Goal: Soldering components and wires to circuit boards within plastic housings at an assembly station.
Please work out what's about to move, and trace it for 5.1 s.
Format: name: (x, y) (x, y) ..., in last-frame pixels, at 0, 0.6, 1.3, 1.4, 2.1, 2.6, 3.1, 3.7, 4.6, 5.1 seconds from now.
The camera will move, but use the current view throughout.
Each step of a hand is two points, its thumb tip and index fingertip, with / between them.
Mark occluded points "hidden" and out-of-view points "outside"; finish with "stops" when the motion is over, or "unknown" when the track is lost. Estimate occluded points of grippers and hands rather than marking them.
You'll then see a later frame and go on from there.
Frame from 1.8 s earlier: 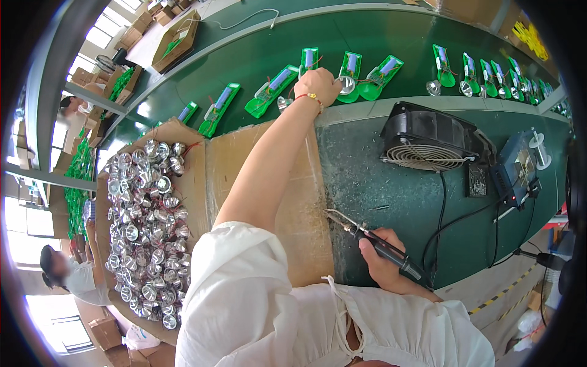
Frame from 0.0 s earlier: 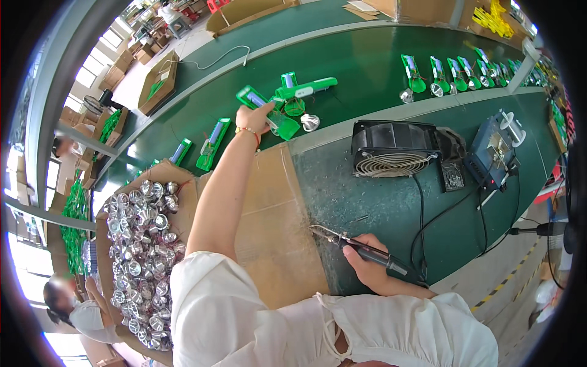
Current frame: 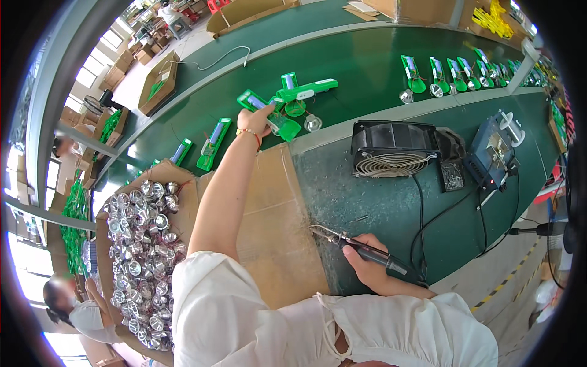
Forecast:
soldering iron: (369, 252) (363, 258) (363, 261) (362, 263) (357, 263) (358, 261) (365, 261) (377, 239) (379, 268) (358, 286)
green housing with battery: (268, 114) (241, 188) (241, 188) (241, 188) (241, 188) (241, 188) (241, 188) (282, 249) (282, 260) (282, 260)
green housing with battery: (306, 90) (306, 90) (332, 63) (341, 74) (365, 90) stops
silver reflector with wires: hidden hidden hidden hidden hidden hidden hidden hidden (250, 288) (261, 269)
left hand: (274, 102)/(264, 110) (257, 162)/(245, 150) (335, 60)/(327, 59) (345, 65)/(339, 70) (332, 91)/(332, 92) (330, 91)/(332, 88) (250, 123)/(249, 116) (295, 256)/(264, 233) (238, 271)/(240, 269) (289, 274)/(285, 276)
right hand: (345, 246)/(351, 243) (341, 254)/(348, 248) (339, 254)/(345, 250) (339, 254)/(345, 250) (335, 257)/(340, 252) (337, 254)/(342, 250) (342, 255)/(348, 249) (362, 234)/(364, 230) (351, 262)/(355, 254) (335, 283)/(342, 277)

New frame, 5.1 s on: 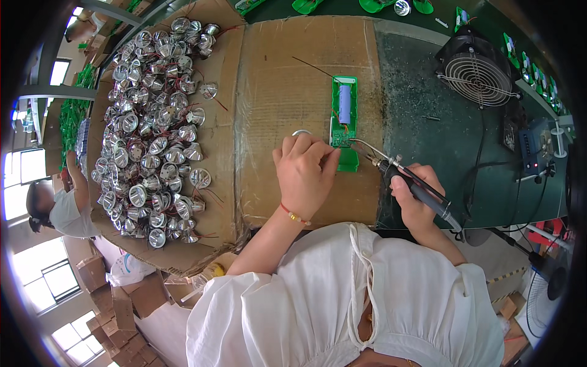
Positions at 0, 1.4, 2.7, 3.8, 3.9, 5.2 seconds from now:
soldering iron: (418, 190) (431, 192) (408, 181) (433, 181) (436, 181) (430, 166)
silver reflector with wires: (301, 137) (294, 140) hidden (311, 190) (312, 192) hidden
left hand: (335, 152)/(330, 153) (270, 150)/(267, 126) (329, 150)/(322, 153) (323, 147)/(313, 150) (321, 143)/(310, 146) (325, 145)/(300, 142)
right hand: (393, 178)/(402, 174) (410, 179)/(415, 173) (387, 169)/(394, 165) (414, 165)/(419, 165) (418, 164)/(423, 164) (411, 147)/(413, 148)

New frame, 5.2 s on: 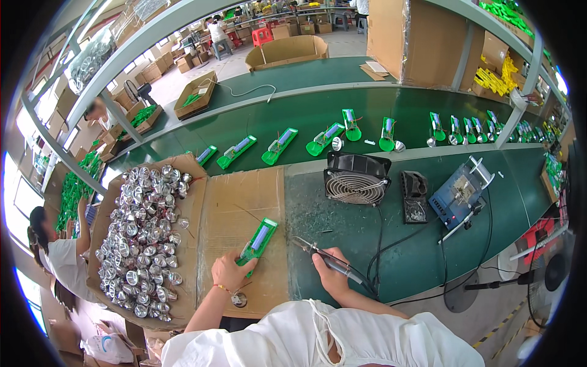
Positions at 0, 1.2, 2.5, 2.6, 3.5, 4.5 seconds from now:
soldering iron: (336, 264) (336, 267) (337, 262) (340, 261) (348, 262) (322, 263)
green housing with battery: (257, 244) (287, 153) (288, 147) stops
left hand: (255, 262)/(242, 261) (288, 165)/(270, 171) (262, 227)/(257, 231) (259, 246)/(253, 247) (244, 269)/(235, 268) (267, 245)/(266, 247)
right hand: (314, 254)/(319, 255) (316, 258)/(323, 256) (320, 254)/(326, 254) (321, 252)/(326, 253) (328, 251)/(333, 252) (306, 255)/(312, 253)

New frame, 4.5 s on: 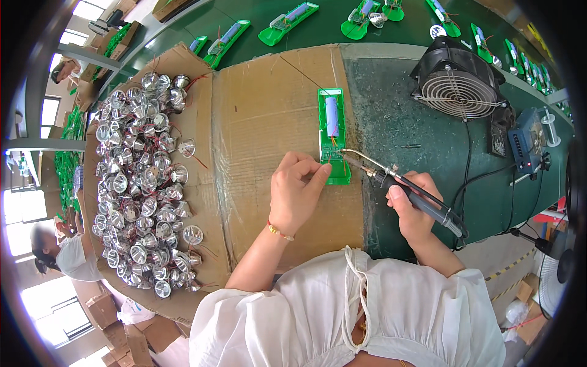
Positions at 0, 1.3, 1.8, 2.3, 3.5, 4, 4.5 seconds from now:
soldering iron: (415, 198) (423, 198) (420, 197) (412, 194) (422, 189) (418, 188) (425, 181)
green housing with battery: (333, 136) (333, 136) (333, 136) (333, 136) (364, 49) (346, 8) (346, 8)
green housing with battery: (288, 23) (288, 23) (288, 23) (288, 23) (288, 23) (367, 7) (314, 153)
silver reflector with wires: hidden hidden (298, 186) hidden (347, 99) (360, 19) (360, 19)
left hand: (327, 166)/(322, 168) (331, 165)/(325, 168) (322, 169)/(316, 168) (327, 162)/(321, 168) (333, 75)/(331, 79) (371, 29)/(363, 26) (291, 162)/(283, 151)
right hand: (393, 186)/(398, 181) (402, 184)/(408, 181) (399, 185)/(404, 181) (386, 181)/(391, 178) (402, 175)/(406, 176) (397, 175)/(402, 173) (407, 166)/(411, 167)

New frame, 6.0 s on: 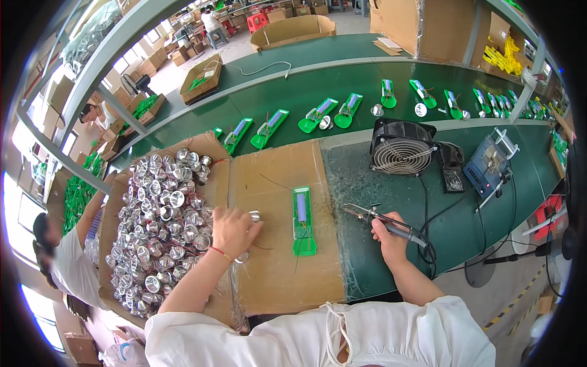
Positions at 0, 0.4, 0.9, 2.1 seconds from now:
soldering iron: (394, 227) (396, 229) (393, 230) (375, 252)
silver reflector with wires: (254, 217) (262, 225) (270, 234) (294, 265)
left hand: (257, 223)/(247, 226) (281, 226)/(273, 220) (274, 241)/(263, 228) (296, 240)/(294, 244)
right hand: (374, 219)/(377, 220) (373, 220)/(377, 221) (373, 220)/(376, 221) (352, 248)/(359, 244)

